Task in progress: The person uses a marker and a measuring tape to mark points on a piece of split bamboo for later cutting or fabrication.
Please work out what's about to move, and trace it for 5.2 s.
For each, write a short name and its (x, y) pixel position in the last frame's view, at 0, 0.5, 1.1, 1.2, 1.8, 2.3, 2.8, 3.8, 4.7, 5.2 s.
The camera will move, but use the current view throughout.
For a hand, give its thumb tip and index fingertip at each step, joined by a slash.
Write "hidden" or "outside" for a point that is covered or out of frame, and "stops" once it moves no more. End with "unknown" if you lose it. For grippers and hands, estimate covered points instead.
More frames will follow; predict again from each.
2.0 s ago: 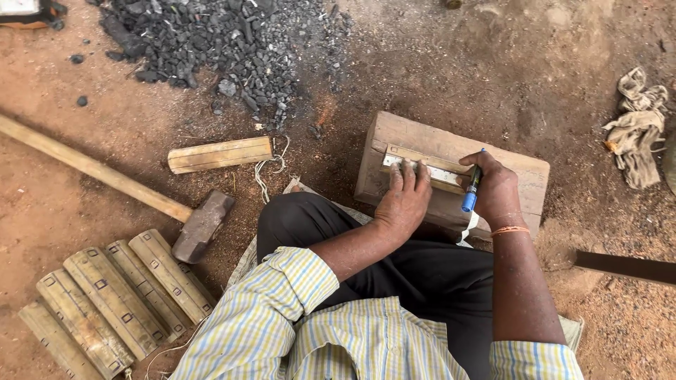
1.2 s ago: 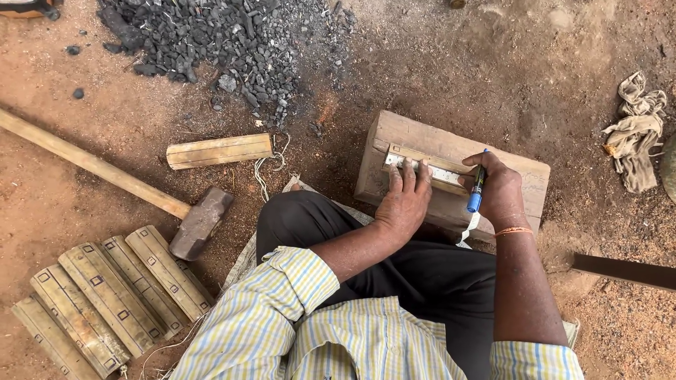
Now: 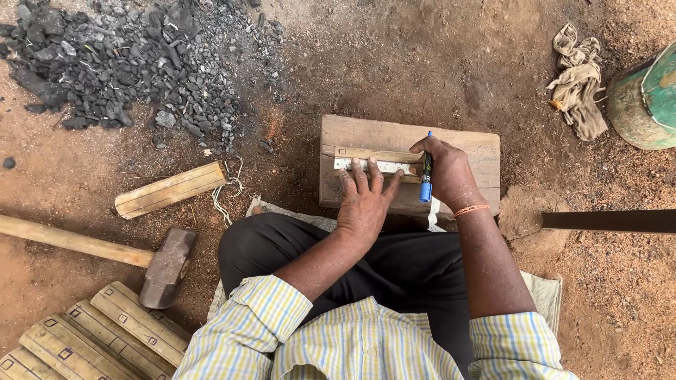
blue-capped marker pen: (427, 172) (426, 174) (444, 153) (443, 154) (442, 152) (430, 150) (437, 187) (478, 238) (485, 241) (447, 194)
white measuring tape: (391, 167) (388, 169) (389, 169) (389, 170) (389, 168) (388, 168) (393, 167) (361, 223) stops
bamboo piece with square marks: (382, 159) (380, 161) (380, 160) (380, 161) (379, 159) (381, 158) (385, 160) (414, 165) (415, 168) (417, 172)
left hand: (376, 213)/(399, 173) (371, 212)/(397, 172) (374, 211)/(399, 172) (374, 212)/(399, 171) (374, 211)/(399, 172) (377, 213)/(400, 171) (380, 202)/(401, 168) (375, 178)/(385, 142) (379, 190)/(386, 150) (375, 193)/(381, 152)
right hand: (413, 171)/(416, 150) (412, 170)/(414, 149) (415, 162)/(414, 158) (414, 163)/(415, 159) (410, 157)/(412, 151) (402, 160)/(403, 156) (421, 167)/(423, 147) (451, 216)/(456, 199) (451, 224)/(457, 216) (418, 183)/(421, 175)

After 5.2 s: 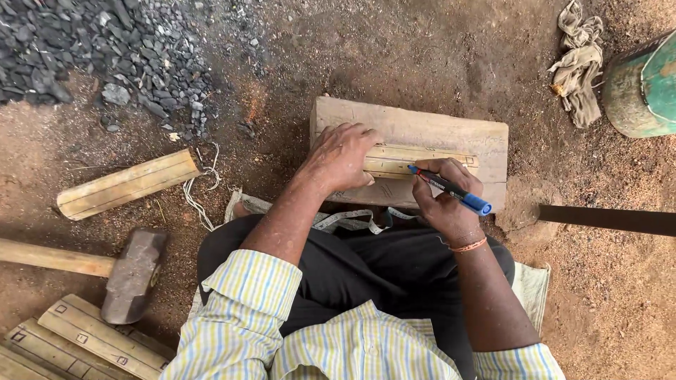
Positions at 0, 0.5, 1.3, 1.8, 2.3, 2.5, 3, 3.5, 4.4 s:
blue-capped marker pen: (450, 189) (443, 183) (450, 176) (444, 177) (443, 186) (443, 187) (448, 173) stops
right hand: (418, 176)/(423, 168) (412, 171)/(415, 161) (412, 168)/(418, 158) (410, 168)/(414, 158) (414, 178)/(410, 166) (413, 178)/(410, 168) (413, 168)/(417, 154) (414, 175)/(411, 164) (414, 172)/(416, 157)

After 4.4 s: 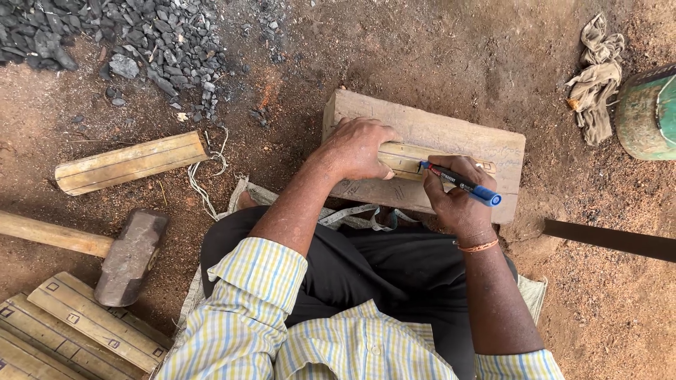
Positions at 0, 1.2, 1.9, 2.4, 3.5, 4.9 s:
blue-capped marker pen: (461, 183) (472, 187) (472, 182) (472, 187) (475, 178) (456, 182)
right hand: (429, 175)/(432, 160) (443, 179)/(442, 167) (442, 175)/(443, 161) (443, 180)/(442, 166) (439, 176)/(440, 164) (423, 179)/(422, 165)

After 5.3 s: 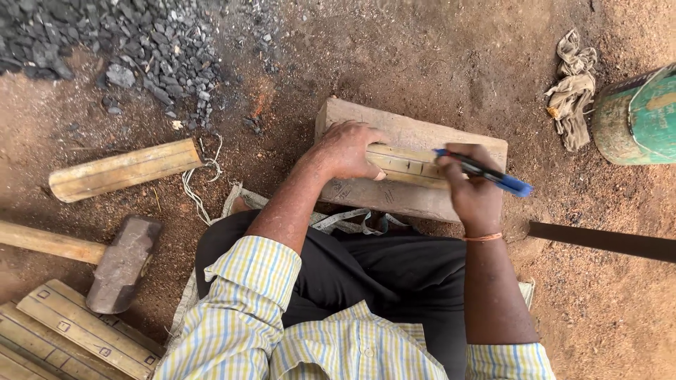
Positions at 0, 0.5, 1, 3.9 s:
blue-capped marker pen: (483, 172) (490, 238) (483, 227) (465, 208)
bamboo piece with square marks: (408, 166) (402, 157) (393, 150) hidden
left hand: (378, 183)/(383, 144) (363, 157)/(356, 126) (354, 151)/(348, 119) (24, 241)/outside
right hand: (438, 163)/(440, 155) (484, 217)/(493, 203) (475, 210)/(485, 194) (455, 194)/(451, 187)

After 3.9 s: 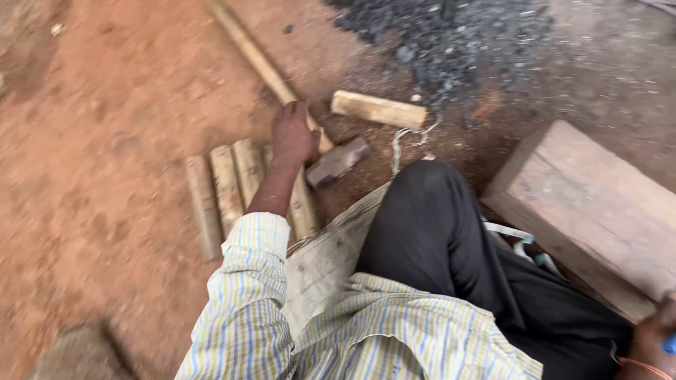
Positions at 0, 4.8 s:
left hand: (312, 136)/(299, 103) (364, 212)/(366, 207)

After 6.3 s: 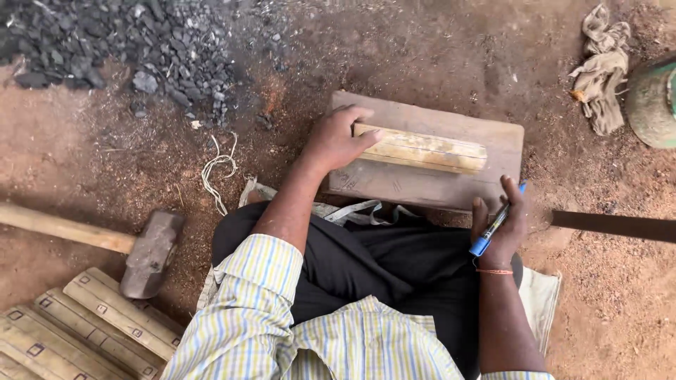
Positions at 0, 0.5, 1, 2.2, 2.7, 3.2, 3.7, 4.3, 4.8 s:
blue-capped marker pen: (496, 222) (495, 202) (498, 198) (475, 204) (497, 203) (520, 201) (542, 199) (567, 205) (555, 203)
bamboo tube with lengthwise lines: (420, 149) (417, 141) (495, 206) (576, 185) (512, 157) (479, 143) (483, 150) (561, 196) (624, 225)
left hand: (379, 135)/(366, 113) (362, 158)/(361, 104) (462, 233)/(503, 210) (557, 218)/(609, 152) (479, 152)/(477, 117) (455, 147)/(468, 112) (434, 163)/(434, 110) (529, 226)/(557, 174) (575, 260)/(651, 222)
right hand: (476, 196)/(507, 177) (483, 176)/(512, 162) (493, 171)/(517, 160) (493, 170)/(482, 157) unknown

